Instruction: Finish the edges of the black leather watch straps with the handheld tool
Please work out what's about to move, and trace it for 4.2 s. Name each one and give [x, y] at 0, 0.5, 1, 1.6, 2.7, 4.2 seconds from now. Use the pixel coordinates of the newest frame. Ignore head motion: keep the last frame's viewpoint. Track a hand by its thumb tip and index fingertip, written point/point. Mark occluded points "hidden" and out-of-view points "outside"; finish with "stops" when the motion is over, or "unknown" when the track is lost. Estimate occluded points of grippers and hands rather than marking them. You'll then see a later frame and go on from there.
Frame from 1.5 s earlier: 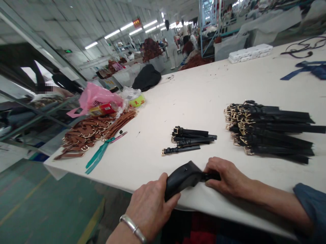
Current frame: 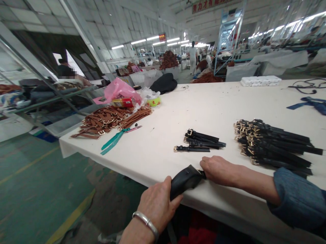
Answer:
black leather strap with gold buckle: [204, 174] [204, 171] [205, 178] [203, 178] [220, 179] [222, 182]
left hand: [178, 195]/[172, 189] [178, 195]/[172, 188] [178, 198]/[172, 193] [180, 197]/[172, 190] [185, 187]/[178, 182] [181, 196]/[175, 188]
right hand: [206, 169]/[205, 170] [208, 168]/[207, 170] [207, 174]/[209, 178] [206, 174]/[204, 176] [220, 182]/[217, 180] [222, 182]/[217, 182]

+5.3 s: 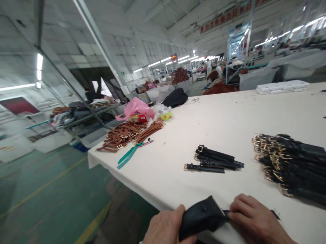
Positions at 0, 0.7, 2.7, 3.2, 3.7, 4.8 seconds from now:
black handheld trimmer with hose: [200, 216] [195, 212] [162, 160] stops
black leather strap with gold buckle: [234, 216] [236, 212] hidden [233, 212] [235, 216] [225, 218]
pink thread snips with teal ribbon: [146, 143] [146, 143] [147, 145] [136, 155] [199, 231] [218, 231]
left hand: [189, 243]/[185, 220] [188, 231]/[181, 219] [148, 150]/[146, 147] [135, 162]/[135, 158] [206, 237]/[208, 236] [215, 241]/[217, 225]
right hand: [236, 221]/[231, 224] [234, 210]/[235, 214] unknown

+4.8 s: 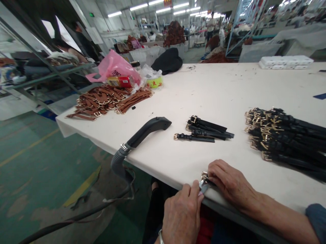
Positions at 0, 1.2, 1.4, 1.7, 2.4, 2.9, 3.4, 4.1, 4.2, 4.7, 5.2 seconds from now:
black leather strap with gold buckle: [209, 179] [209, 179] [210, 179] [232, 187] [229, 182] [232, 183] [230, 183] [229, 184] [229, 184] [227, 185] [226, 187]
pink thread snips with teal ribbon: [202, 188] [205, 188] [206, 187] [204, 185] [213, 188] [215, 189] [213, 189] [212, 191] [211, 191] [212, 193] [212, 194]
left hand: [198, 196]/[201, 184] [200, 195]/[205, 185] [201, 195]/[205, 186] [200, 194]/[203, 185] [210, 199]/[210, 184] [212, 201]/[212, 184] [208, 199]/[210, 184] [207, 198]/[211, 186] [208, 198]/[212, 189] [208, 200]/[212, 198] [209, 198]/[213, 207]
right hand: [212, 177]/[211, 181] [212, 179]/[212, 182] [214, 179]/[214, 182] [232, 195]/[227, 191] [223, 185]/[219, 182] [226, 186]/[219, 182] [225, 189]/[220, 183] [225, 191]/[219, 184] [225, 191]/[219, 184] [224, 193]/[219, 187] [225, 196]/[217, 189]

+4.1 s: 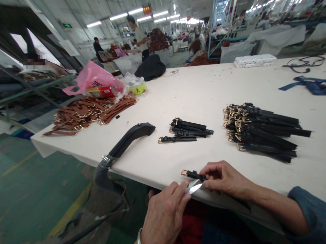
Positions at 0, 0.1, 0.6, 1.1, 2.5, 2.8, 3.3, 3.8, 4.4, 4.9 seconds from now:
left hand: [187, 196]/[192, 184] [187, 196]/[193, 186] [187, 198]/[193, 195] [187, 196]/[193, 204] [190, 194]/[191, 179] [189, 195]/[190, 182] [190, 196]/[191, 183] stops

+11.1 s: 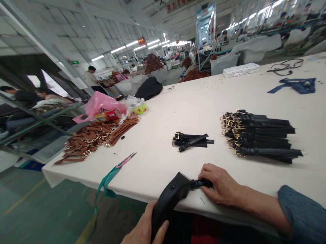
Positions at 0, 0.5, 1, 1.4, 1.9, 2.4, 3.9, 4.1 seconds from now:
black handheld trimmer with hose: hidden hidden [171, 198] [169, 200] [165, 204] [171, 190] [167, 201] [170, 200]
black leather strap with gold buckle: [205, 183] [204, 183] [202, 183] [196, 185] [200, 184] [202, 184] [204, 185] [205, 184]
right hand: [206, 187]/[200, 184] [197, 186]/[198, 188] [199, 186]/[198, 187] [194, 177]/[195, 179] [200, 182]/[195, 180] [200, 188]/[196, 185] [205, 187]/[200, 186] [205, 187]/[199, 185]

